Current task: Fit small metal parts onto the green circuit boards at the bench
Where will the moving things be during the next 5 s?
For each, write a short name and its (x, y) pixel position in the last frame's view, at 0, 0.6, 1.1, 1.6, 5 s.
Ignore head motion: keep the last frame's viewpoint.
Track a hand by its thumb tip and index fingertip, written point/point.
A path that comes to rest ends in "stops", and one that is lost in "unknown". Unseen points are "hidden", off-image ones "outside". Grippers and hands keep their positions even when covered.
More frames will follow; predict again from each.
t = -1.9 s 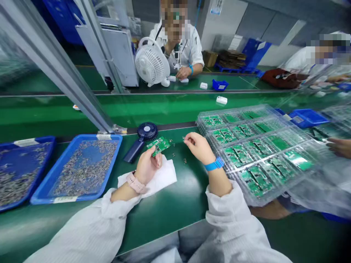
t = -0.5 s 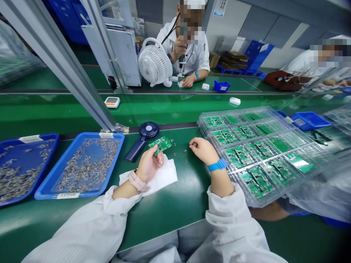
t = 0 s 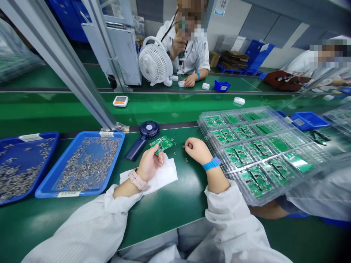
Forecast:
right hand: (187, 146)/(186, 148) (189, 146)/(186, 145) (189, 163)/(184, 157) (189, 157)/(186, 159) (101, 157)/(100, 156)

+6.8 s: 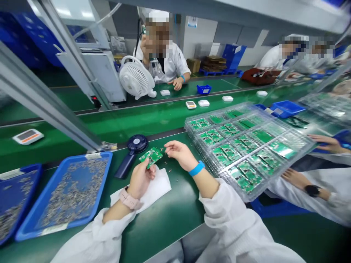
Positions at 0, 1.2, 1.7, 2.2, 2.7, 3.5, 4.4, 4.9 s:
right hand: (166, 154)/(164, 147) (170, 153)/(166, 147) (174, 154)/(167, 151) (168, 155)/(167, 148) (174, 151)/(169, 149) (169, 153)/(167, 153) (176, 157)/(173, 158) (174, 160)/(173, 160)

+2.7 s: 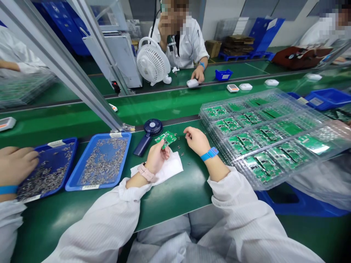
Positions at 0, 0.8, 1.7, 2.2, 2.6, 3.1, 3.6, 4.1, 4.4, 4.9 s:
right hand: (188, 136)/(184, 134) (183, 139)/(181, 138) (190, 142)/(187, 143) (188, 145)/(187, 146) (190, 143)/(185, 144) (184, 136)/(182, 137) (180, 138)/(179, 142) (180, 141)/(178, 146) (179, 141)/(177, 146) (199, 139)/(196, 139)

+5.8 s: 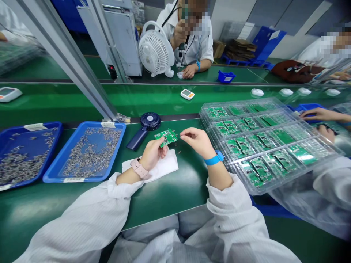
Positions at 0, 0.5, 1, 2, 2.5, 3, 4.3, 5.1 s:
green circuit board: (166, 137) (166, 138) (167, 137) (165, 138) (171, 143) hidden hidden (238, 108)
green circuit board: (256, 108) (256, 108) (256, 108) (256, 108) (256, 108) hidden hidden (240, 96)
right hand: (181, 137)/(180, 136) (177, 136)/(176, 136) (179, 135)/(176, 134) (177, 139)/(174, 142) (179, 148)/(178, 150) (257, 112)/(253, 114) unknown

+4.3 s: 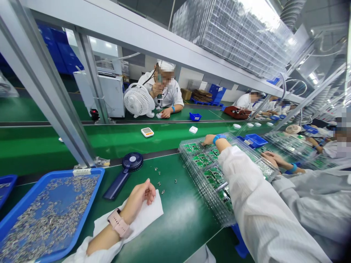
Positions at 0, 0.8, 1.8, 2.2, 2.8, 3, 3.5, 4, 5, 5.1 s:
green circuit board: hidden (206, 136) (151, 180) (154, 181) (151, 178) stops
left hand: (152, 179)/(155, 196) (151, 179)/(154, 195) (151, 182)/(150, 200) (153, 183)/(150, 202) (149, 179)/(148, 198) (147, 178)/(146, 196) (147, 178)/(147, 195) stops

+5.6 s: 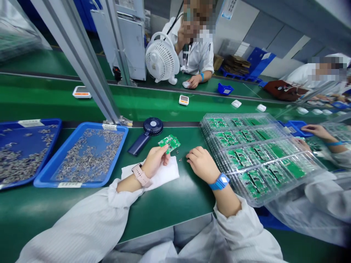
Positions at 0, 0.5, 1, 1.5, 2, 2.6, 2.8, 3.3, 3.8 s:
left hand: (170, 145)/(168, 159) (170, 146)/(165, 161) (170, 146)/(165, 160) (169, 146)/(164, 159) (168, 146)/(163, 159) (170, 146)/(164, 159) (170, 146)/(164, 159) (164, 143)/(159, 156) (164, 143)/(159, 156)
right hand: (188, 160)/(187, 160) (181, 141)/(179, 144) (182, 144)/(179, 148) (181, 146)/(177, 150) (182, 144)/(178, 142) (178, 145)/(178, 149) (178, 145)/(177, 150) (198, 142)/(194, 142) (191, 146)/(191, 148)

